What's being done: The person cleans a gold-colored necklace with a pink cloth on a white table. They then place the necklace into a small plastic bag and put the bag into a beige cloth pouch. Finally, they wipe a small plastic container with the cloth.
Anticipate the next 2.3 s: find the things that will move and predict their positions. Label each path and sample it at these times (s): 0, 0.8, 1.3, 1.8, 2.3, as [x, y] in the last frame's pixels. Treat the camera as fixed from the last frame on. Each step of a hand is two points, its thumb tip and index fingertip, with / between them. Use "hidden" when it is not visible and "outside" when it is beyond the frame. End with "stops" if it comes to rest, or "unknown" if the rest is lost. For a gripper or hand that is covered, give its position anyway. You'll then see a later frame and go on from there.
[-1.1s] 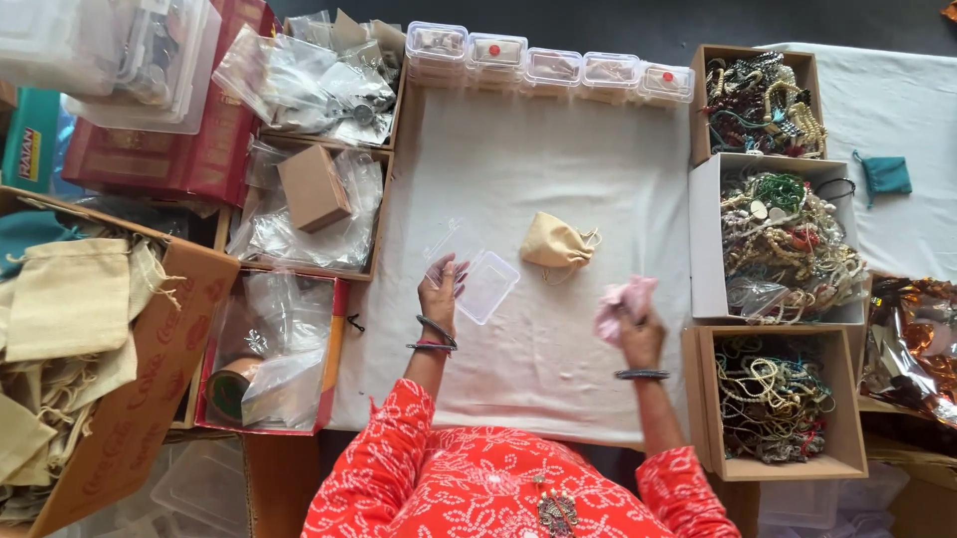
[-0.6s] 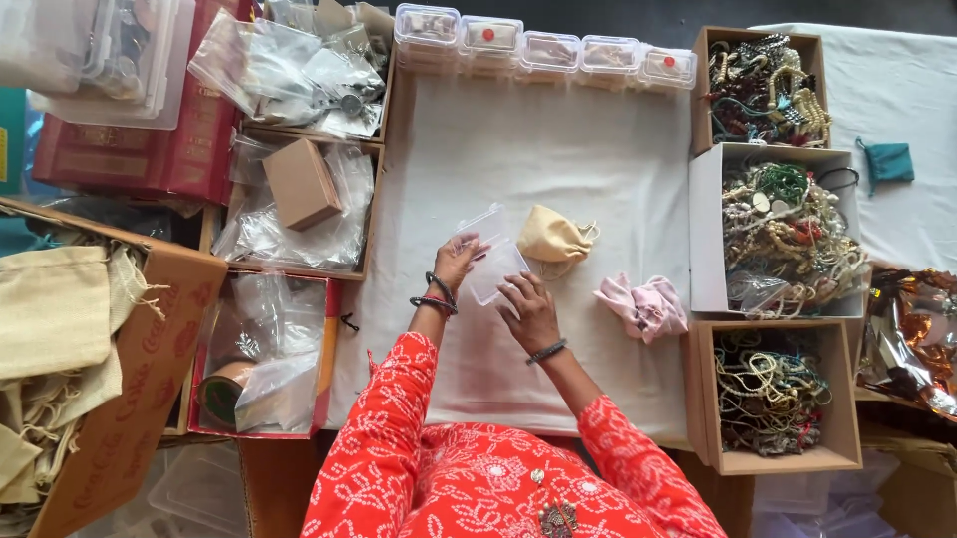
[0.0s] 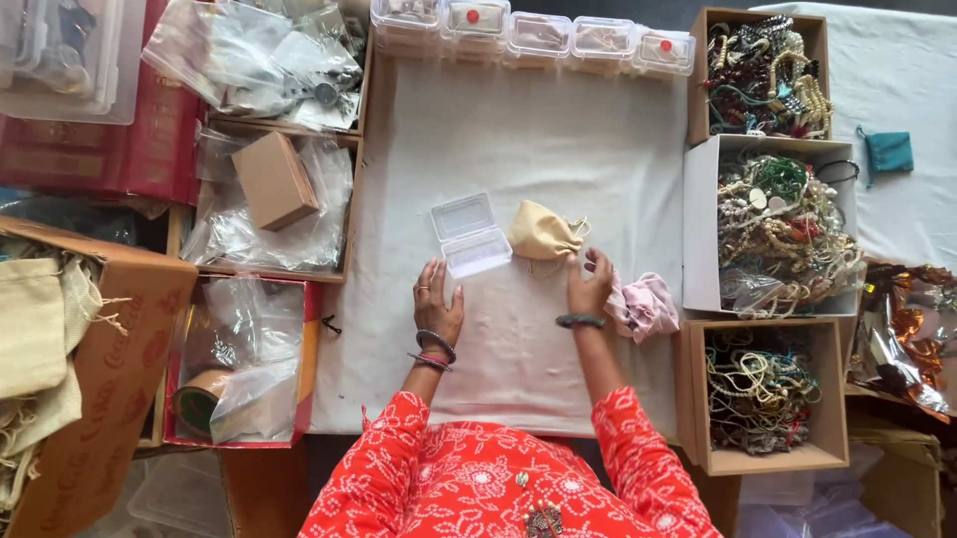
beige drawstring pouch: [543, 232] [561, 282] [521, 295] [501, 296] [490, 294]
left hand: [459, 289]/[443, 260] [504, 281]/[493, 259] [513, 295]/[514, 285] [483, 283]/[507, 280] [490, 292]/[495, 277]
right hand: [572, 256]/[588, 247] [589, 267]/[585, 256] [533, 296]/[551, 272] [517, 326]/[515, 299] [499, 347]/[520, 300]

